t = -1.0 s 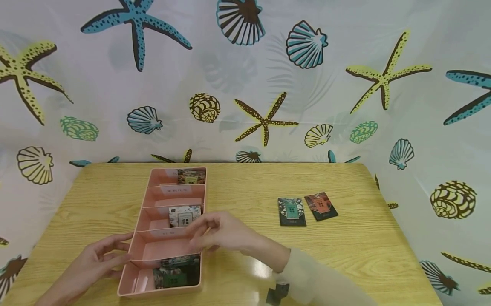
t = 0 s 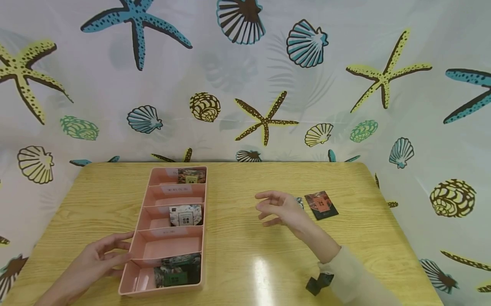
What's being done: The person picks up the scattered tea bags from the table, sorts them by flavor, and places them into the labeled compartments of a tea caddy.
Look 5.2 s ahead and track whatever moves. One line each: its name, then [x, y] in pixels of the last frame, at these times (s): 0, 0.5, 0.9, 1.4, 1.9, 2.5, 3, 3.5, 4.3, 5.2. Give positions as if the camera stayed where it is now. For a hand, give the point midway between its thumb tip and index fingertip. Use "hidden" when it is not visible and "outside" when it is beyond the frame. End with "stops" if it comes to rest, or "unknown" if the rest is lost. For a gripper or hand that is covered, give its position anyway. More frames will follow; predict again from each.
floral tea bag with teal label: [299, 203] [299, 203] [299, 203] [291, 211] [291, 210] [288, 212] [289, 213] [289, 212] [290, 215] [278, 209]
right hand: [243, 196] [269, 192] [277, 195] [281, 197] [281, 197] [275, 198] [274, 199] [275, 199] [277, 200] [268, 196]

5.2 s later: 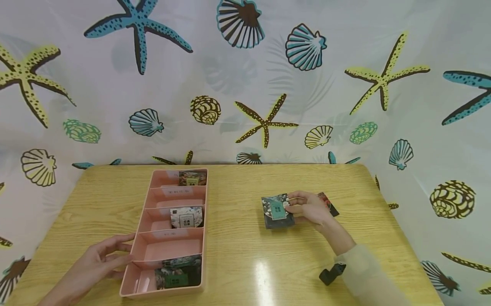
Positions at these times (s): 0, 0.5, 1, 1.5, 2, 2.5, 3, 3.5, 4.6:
floral tea bag with teal label: [278, 211] [256, 206] [231, 197] [209, 188] [189, 187] [182, 192] [191, 196] stops
right hand: [269, 198] [251, 195] [231, 188] [211, 181] [192, 178] [185, 181] [191, 177] [207, 175] [247, 180]

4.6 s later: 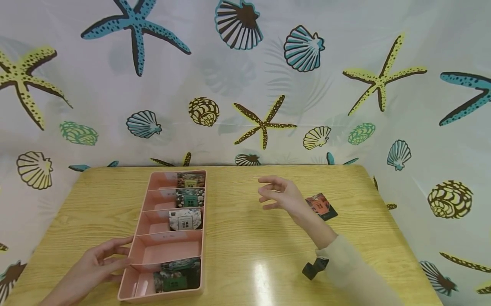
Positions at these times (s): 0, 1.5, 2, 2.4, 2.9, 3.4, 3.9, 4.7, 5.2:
right hand: [246, 182] [296, 185] [303, 186] [304, 190] [303, 192] [302, 196] stops

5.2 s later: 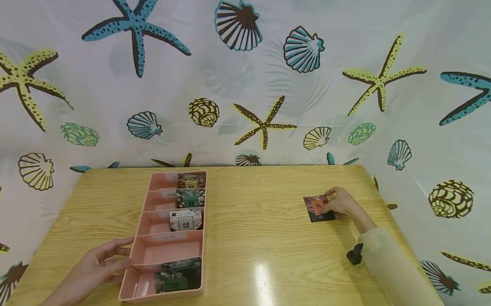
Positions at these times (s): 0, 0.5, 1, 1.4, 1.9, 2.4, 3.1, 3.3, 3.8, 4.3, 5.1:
dark tea bag with red label: [319, 208] [316, 208] [311, 207] [304, 205] [288, 206] [271, 211] [241, 217] [233, 219] [213, 219] [194, 225] [171, 241]
right hand: [302, 198] [301, 196] [297, 193] [291, 193] [279, 197] [265, 201] [238, 208] [230, 209] [214, 211] [199, 215] [181, 226]

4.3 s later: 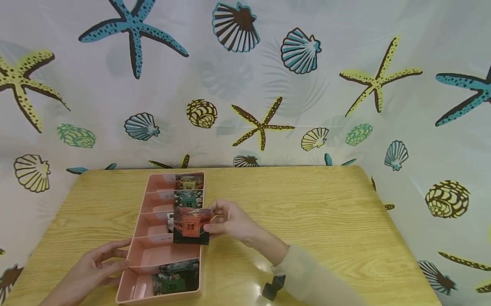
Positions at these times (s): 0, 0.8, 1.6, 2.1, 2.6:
dark tea bag with red label: [192, 226] [169, 242] [173, 247] [163, 252] [163, 252]
left hand: [134, 239] [132, 240] [133, 240] [131, 239] [130, 227]
right hand: [197, 216] [179, 227] [173, 229] [184, 221] [212, 208]

